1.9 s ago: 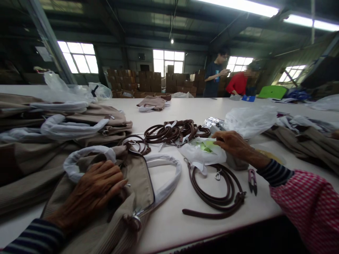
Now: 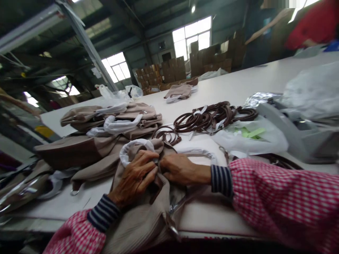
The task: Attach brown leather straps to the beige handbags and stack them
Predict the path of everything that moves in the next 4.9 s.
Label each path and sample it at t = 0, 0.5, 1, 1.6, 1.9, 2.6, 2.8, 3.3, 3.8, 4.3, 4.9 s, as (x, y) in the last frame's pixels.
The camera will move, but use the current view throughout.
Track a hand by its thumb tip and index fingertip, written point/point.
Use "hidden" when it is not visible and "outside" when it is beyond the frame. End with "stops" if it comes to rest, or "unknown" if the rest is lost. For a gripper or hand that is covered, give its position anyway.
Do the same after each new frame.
beige handbag with white-wrapped handles: (148, 205) (153, 188) (157, 184) (156, 185) (155, 182) (156, 175) (157, 176) (154, 188) (152, 190) (150, 196) (148, 195)
coiled brown leather strap: hidden hidden hidden hidden hidden (185, 109) (184, 117) (202, 121) (193, 143) (190, 154) (192, 154)
left hand: (154, 168)/(156, 173) (157, 163)/(158, 166) (155, 151)/(161, 147) (159, 153)/(160, 155) (160, 153)/(159, 155) (156, 152)/(159, 155) (156, 151)/(159, 155) (158, 153)/(158, 155) stops
right hand: (165, 174)/(166, 174) (161, 155)/(159, 154) (164, 154)/(160, 152) (163, 153)/(161, 154) (187, 132)/(179, 128) (188, 113)/(191, 113) (186, 119)/(185, 116) (204, 124)/(201, 124) (199, 152)/(195, 149) (207, 158)/(202, 165) (221, 128)/(212, 127)

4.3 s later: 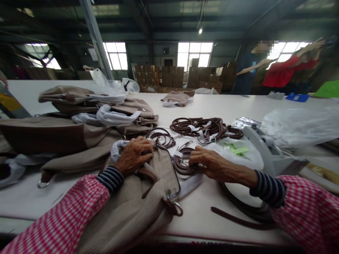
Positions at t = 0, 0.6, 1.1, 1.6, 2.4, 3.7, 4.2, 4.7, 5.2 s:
beige handbag with white-wrapped handles: (138, 198) (136, 196) (139, 187) (140, 187) (138, 186) (137, 198) (140, 195) (140, 195) (140, 199)
left hand: (153, 153)/(151, 156) (153, 154)/(151, 156) (151, 156)/(153, 157) (151, 158)/(152, 157) (150, 162)/(152, 157) (153, 154)/(151, 156) stops
right hand: (201, 166)/(195, 172) (221, 141)/(213, 138) (242, 167)/(237, 163) (239, 178)/(240, 183) (237, 157)/(232, 156) (190, 160)/(191, 162) (191, 143)/(190, 145) (188, 144)/(188, 146) (181, 137)/(178, 137)

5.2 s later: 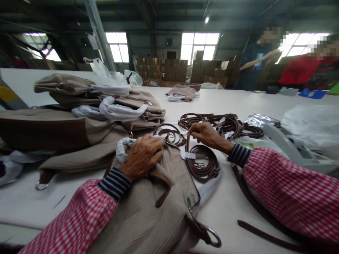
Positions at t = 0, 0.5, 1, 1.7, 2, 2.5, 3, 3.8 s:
beige handbag with white-wrapped handles: (151, 205) (153, 207) (154, 209) (153, 209) (152, 209) (153, 209) (152, 208) (157, 193)
coiled brown leather strap: (202, 162) (200, 166) (200, 169) (198, 168) (197, 170) (198, 169) (198, 170) (191, 171)
right hand: (194, 134)/(189, 135) (172, 151)/(173, 155) (176, 155)/(177, 158) (172, 157)/(171, 158) (173, 157)/(173, 159) (174, 157)/(174, 160) (175, 158)/(175, 160) (167, 156)/(166, 154)

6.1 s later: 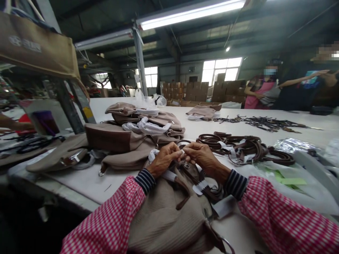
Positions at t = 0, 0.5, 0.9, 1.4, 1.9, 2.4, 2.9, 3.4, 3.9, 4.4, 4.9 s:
beige handbag with white-wrapped handles: (169, 208) (171, 211) (170, 212) (170, 212) (170, 211) (168, 210) (166, 207) (164, 212) (163, 209) (162, 215) (160, 204)
coiled brown leather strap: (209, 185) (210, 185) (210, 185) (208, 186) (207, 188) (217, 184) (214, 188) (214, 187) (218, 186) (215, 194) (217, 190)
left hand: (185, 151)/(180, 154) (184, 156)/(183, 157) (184, 157)/(186, 158) (183, 156)/(183, 159) (181, 155)/(180, 158) (183, 162)/(187, 159) (184, 181)/(188, 185) (175, 178)/(179, 185) (166, 168)/(175, 174) (166, 175)/(173, 181) (164, 169)/(166, 173)
right hand: (183, 148)/(184, 152) (186, 150)/(184, 152) (185, 153)/(185, 154) (182, 153)/(184, 156) (179, 153)/(182, 156) (195, 159)/(193, 159) (209, 196)/(209, 192) (232, 219)/(210, 196) (232, 206)/(224, 198) (223, 224)/(216, 207) (232, 214)/(231, 207)

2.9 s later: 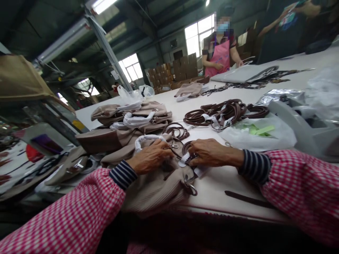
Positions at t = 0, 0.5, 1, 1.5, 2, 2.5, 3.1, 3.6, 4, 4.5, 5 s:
beige handbag with white-wrapped handles: (156, 180) (155, 184) (150, 182) (152, 186) (149, 179) (148, 174) (150, 179) (150, 182) (147, 187) stops
coiled brown leather strap: (195, 155) (195, 155) (195, 153) (194, 160) (195, 156) (198, 152) (198, 160) (190, 144) (173, 164) hidden hidden
left hand: (168, 157)/(174, 159) (161, 157)/(165, 161) (149, 151)/(156, 154) (151, 157)/(158, 160) (147, 153)/(150, 155) (148, 144)/(145, 146) (149, 151)/(152, 153) (146, 152)/(151, 154) (148, 147)/(155, 152) (146, 148)/(153, 151) (151, 151)/(155, 159)
right hand: (191, 163)/(193, 160) (210, 174)/(193, 162) (205, 165)/(200, 161) (200, 180)/(197, 169) (207, 171)/(206, 166) (204, 166)/(209, 159) (192, 170)/(199, 164) (186, 151)/(197, 153) (174, 169)/(179, 169) (158, 173)/(159, 169) (154, 180)/(157, 174)

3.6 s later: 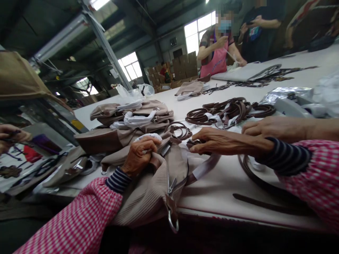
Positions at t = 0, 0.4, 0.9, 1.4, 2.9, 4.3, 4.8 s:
beige handbag with white-wrapped handles: (154, 185) (151, 191) (150, 190) (152, 191) (147, 189) hidden (141, 151)
coiled brown leather strap: (194, 144) (177, 165) hidden hidden hidden hidden hidden
left hand: (149, 153)/(154, 155) (150, 148)/(158, 153) (149, 149)/(156, 152) (154, 152)/(159, 161) (150, 150)/(144, 151) unknown
right hand: (191, 152)/(202, 153) (178, 170)/(183, 171) (161, 174)/(162, 170) (156, 182)/(159, 175) (160, 183)/(153, 174) unknown

